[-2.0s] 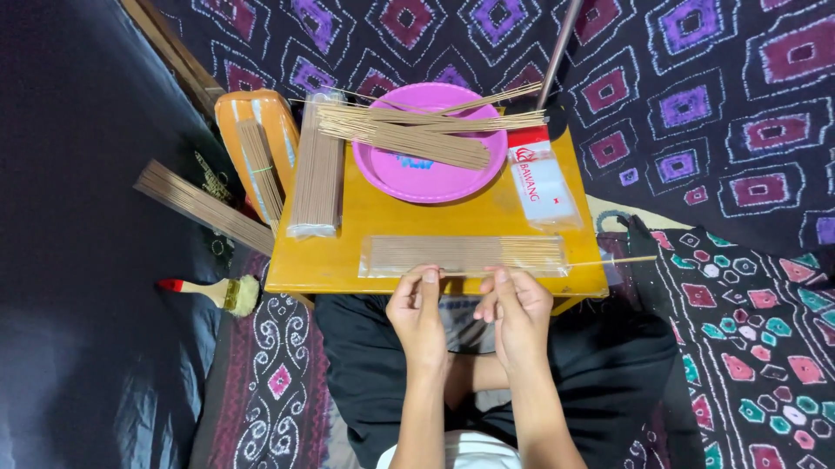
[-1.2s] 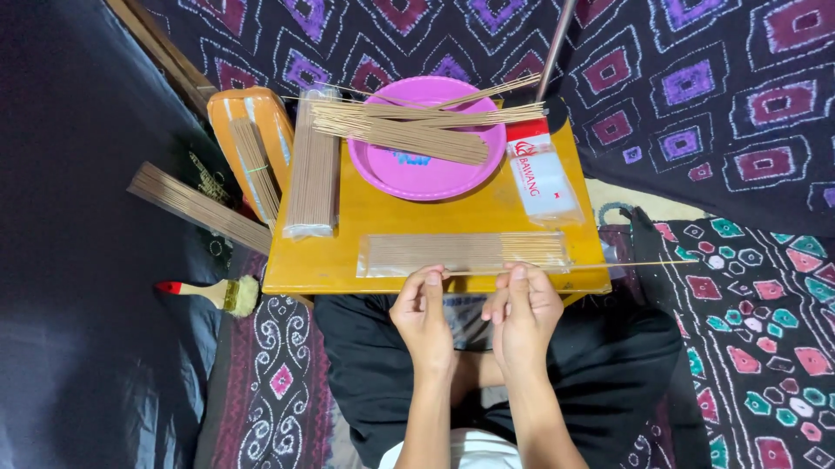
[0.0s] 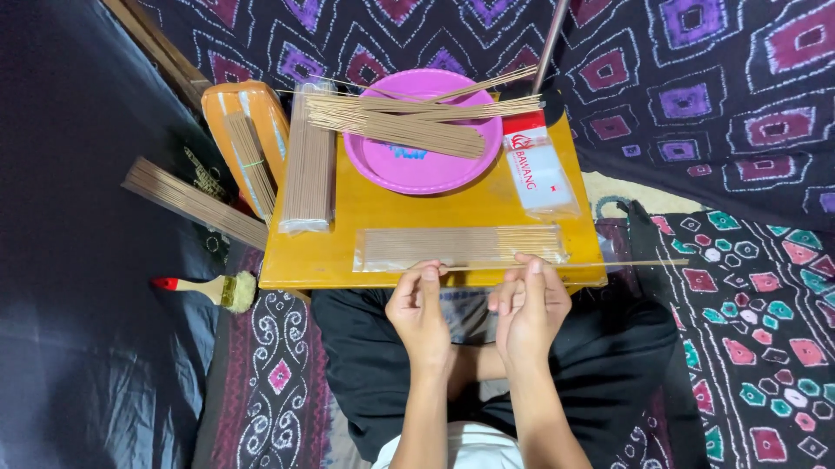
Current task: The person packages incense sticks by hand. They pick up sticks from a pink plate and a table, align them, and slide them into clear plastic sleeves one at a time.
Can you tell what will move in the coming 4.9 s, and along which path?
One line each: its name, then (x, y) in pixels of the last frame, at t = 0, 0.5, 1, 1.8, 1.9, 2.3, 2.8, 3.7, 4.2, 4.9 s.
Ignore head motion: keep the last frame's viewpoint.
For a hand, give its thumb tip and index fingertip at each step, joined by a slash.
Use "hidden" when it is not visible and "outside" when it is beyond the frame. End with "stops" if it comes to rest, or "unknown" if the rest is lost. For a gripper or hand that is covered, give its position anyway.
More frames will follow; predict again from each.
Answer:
thin incense stick: (548, 266) (487, 266) (614, 279) (687, 293) (709, 289) (678, 269) (635, 265) (610, 265) stops
left hand: (434, 266)/(444, 271) (469, 273)/(472, 268) (507, 275)/(508, 278) (527, 284)/(527, 275) (497, 276)/(499, 267) (456, 276)/(456, 275) (455, 281)/(460, 272) (468, 282)/(481, 262) (473, 285)/(482, 265) (473, 287)/(482, 267)
right hand: (538, 263)/(520, 255) (519, 263)/(505, 256) (604, 273)/(589, 275) (626, 286)/(614, 286) (635, 278)/(622, 278) (610, 265)/(599, 266) (571, 266)/(566, 267) (560, 257)/(550, 261) (573, 254)/(562, 257) (558, 255)/(554, 264)

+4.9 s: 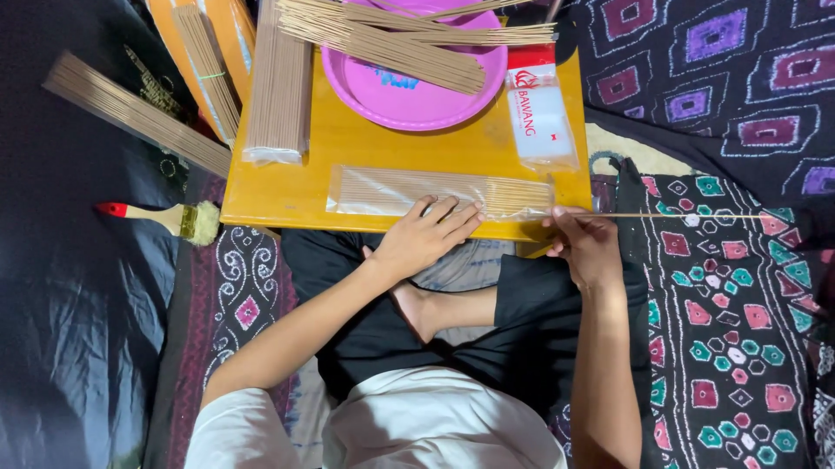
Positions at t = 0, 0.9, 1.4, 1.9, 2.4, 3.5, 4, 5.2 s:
thin incense stick: (613, 215) (583, 219) (556, 217) (541, 221) (516, 220) (476, 214) (450, 213) hidden
right hand: (558, 206)/(552, 214) (588, 211)/(572, 221) (601, 213)/(583, 216) (581, 216)/(562, 219) (594, 216)/(570, 215) (590, 214)/(571, 214) (574, 216)/(559, 213) (543, 224)/(539, 224)

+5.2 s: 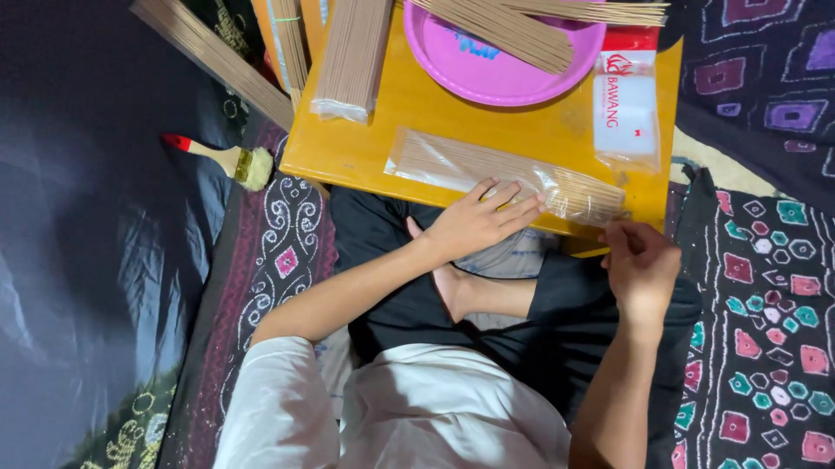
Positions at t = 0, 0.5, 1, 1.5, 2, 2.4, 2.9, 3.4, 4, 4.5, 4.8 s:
left hand: (513, 219)/(540, 199) (524, 217)/(544, 207) (505, 223)/(516, 199) (420, 206)/(411, 178) (419, 203)/(410, 178) (414, 202)/(409, 175) (410, 208)/(411, 174) (460, 128)/(477, 105) (475, 8)/(482, 10) (483, 6)/(488, 6) outside
right hand: (614, 226)/(610, 225) (617, 220)/(618, 217) (553, 208)/(554, 209) (553, 208)/(552, 201) (562, 209)/(554, 200) (550, 208)/(549, 200) (533, 212)/(535, 208) (597, 120)/(588, 97) (529, 43)/(535, 52) (539, 27)/(535, 35) outside

